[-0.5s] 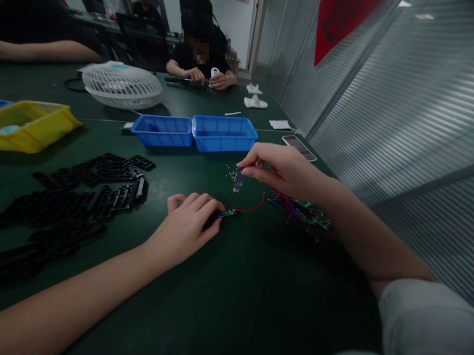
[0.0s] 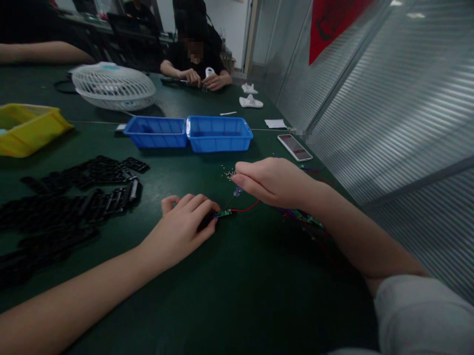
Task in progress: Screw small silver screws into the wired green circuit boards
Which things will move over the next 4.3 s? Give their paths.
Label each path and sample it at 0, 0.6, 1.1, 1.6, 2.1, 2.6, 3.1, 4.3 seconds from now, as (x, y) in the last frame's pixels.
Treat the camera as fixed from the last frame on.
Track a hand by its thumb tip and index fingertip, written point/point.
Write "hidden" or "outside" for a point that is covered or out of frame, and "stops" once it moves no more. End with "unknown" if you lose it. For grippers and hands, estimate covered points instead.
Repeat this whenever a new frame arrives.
small screwdriver with clear purple handle: (238, 191) (235, 187) (241, 192) (229, 192) (234, 195) (223, 195) (229, 186) (233, 189)
right hand: (234, 179)/(244, 187) (238, 179)/(235, 179) (229, 177)/(250, 185) (225, 189)/(228, 180) (227, 184)/(248, 186) (224, 193)/(225, 181) (236, 173)/(239, 172) (231, 177)/(244, 178)

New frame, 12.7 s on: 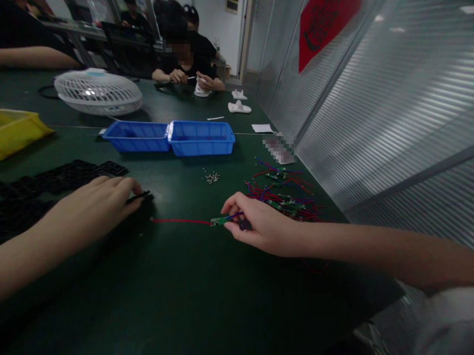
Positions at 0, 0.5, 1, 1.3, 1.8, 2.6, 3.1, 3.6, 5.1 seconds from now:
small screwdriver with clear purple handle: (245, 225) (234, 201) (232, 205) (231, 204) (226, 209) (229, 209) (230, 211) (228, 214) (251, 186)
green circuit board with red and blue wires: (220, 221) (214, 197) (211, 201) (209, 201) (205, 208) (204, 209) (204, 212) (204, 212) (204, 224)
black plastic holder: (139, 198) (190, 209) (201, 210) (204, 212) (203, 214) (201, 214) (201, 218) (195, 218) (195, 227)
left hand: (144, 203)/(138, 198) (202, 213)/(197, 206) (191, 208)/(185, 189) (178, 204)/(171, 180) (192, 220)/(198, 208) (192, 218)/(191, 216) (198, 221)/(196, 219) (200, 221)/(199, 217) (202, 231)/(200, 228)
right hand: (230, 227)/(225, 215) (220, 200)/(220, 195) (217, 206)/(217, 202) (218, 205)/(216, 201) (213, 211)/(209, 208) (223, 204)/(210, 208) (216, 214)/(215, 214) (217, 217)/(214, 213) (213, 229)/(216, 219)

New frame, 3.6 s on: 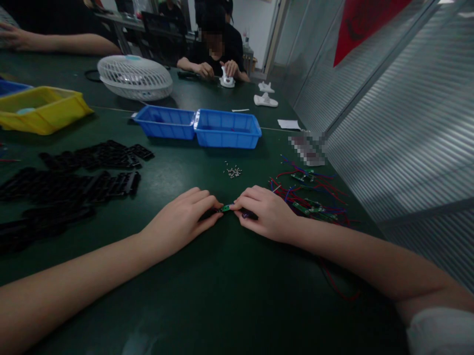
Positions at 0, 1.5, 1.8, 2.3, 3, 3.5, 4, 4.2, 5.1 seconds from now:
small screwdriver with clear purple handle: (250, 214) (281, 186) (289, 201) (306, 194) (284, 212) (286, 213) (279, 212) stops
green circuit board with red and blue wires: (225, 208) (225, 222) (225, 230) (228, 221) (222, 222) stops
black plastic holder: (215, 213) (215, 223) (219, 232) (220, 225) (216, 224) (214, 222) (221, 223) stops
left hand: (220, 217)/(219, 212) (222, 228)/(219, 225) (221, 235)/(224, 225) (220, 228)/(219, 222) (218, 226)/(217, 224) (218, 224)/(219, 222) (224, 186)/(223, 181) (227, 171)/(226, 161) (222, 162)/(222, 160)
right hand: (239, 215)/(235, 210) (235, 228)/(238, 218) (233, 235)/(238, 226) (250, 224)/(242, 197) (236, 240)/(226, 219) (235, 243)/(226, 220) stops

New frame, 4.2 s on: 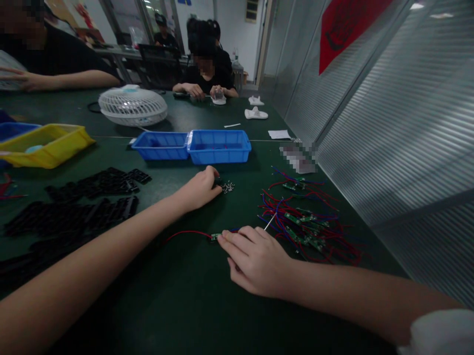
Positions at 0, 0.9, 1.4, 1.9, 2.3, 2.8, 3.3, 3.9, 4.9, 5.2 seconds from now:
small silver screw: hidden hidden hidden hidden (230, 184) (219, 218) (223, 228) (220, 232) hidden hidden
left hand: (220, 187)/(218, 178) (215, 179)/(215, 177) (219, 189)/(216, 183) (226, 187)/(225, 186) (230, 183)/(228, 182) (213, 219)/(216, 214) (217, 233)/(220, 229) (218, 237)/(217, 227) (213, 243)/(223, 238) (216, 249)/(224, 243)
right hand: (230, 263)/(218, 238) (230, 263)/(218, 238) (231, 264)/(218, 238) (230, 263)/(217, 238) (230, 263)/(218, 238) (231, 259)/(222, 243) (233, 256)/(226, 245) (233, 257)/(226, 247) (231, 257)/(230, 250) (230, 257)/(231, 249)

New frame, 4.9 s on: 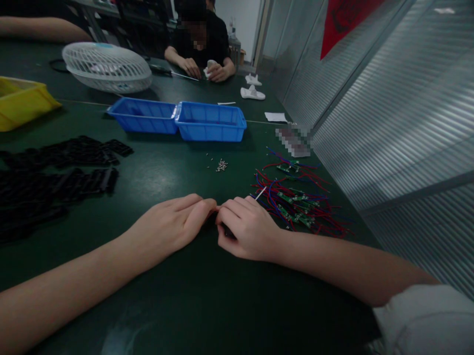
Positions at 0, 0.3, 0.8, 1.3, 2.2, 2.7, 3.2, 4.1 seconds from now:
small screwdriver with clear purple handle: (260, 194) (260, 194) (265, 199) (226, 205) (225, 177) (225, 186) (241, 180) (208, 199)
green circuit board with red and blue wires: hidden hidden (216, 210) (213, 211) (208, 213) stops
black plastic holder: hidden hidden (213, 215) (208, 215) (199, 215) stops
right hand: (221, 230)/(221, 225) (221, 230)/(221, 223) (232, 218)/(217, 206) (209, 206)/(204, 213) (219, 158)/(233, 188) (220, 166)/(234, 198) (240, 159)/(246, 192) (209, 183)/(210, 197)

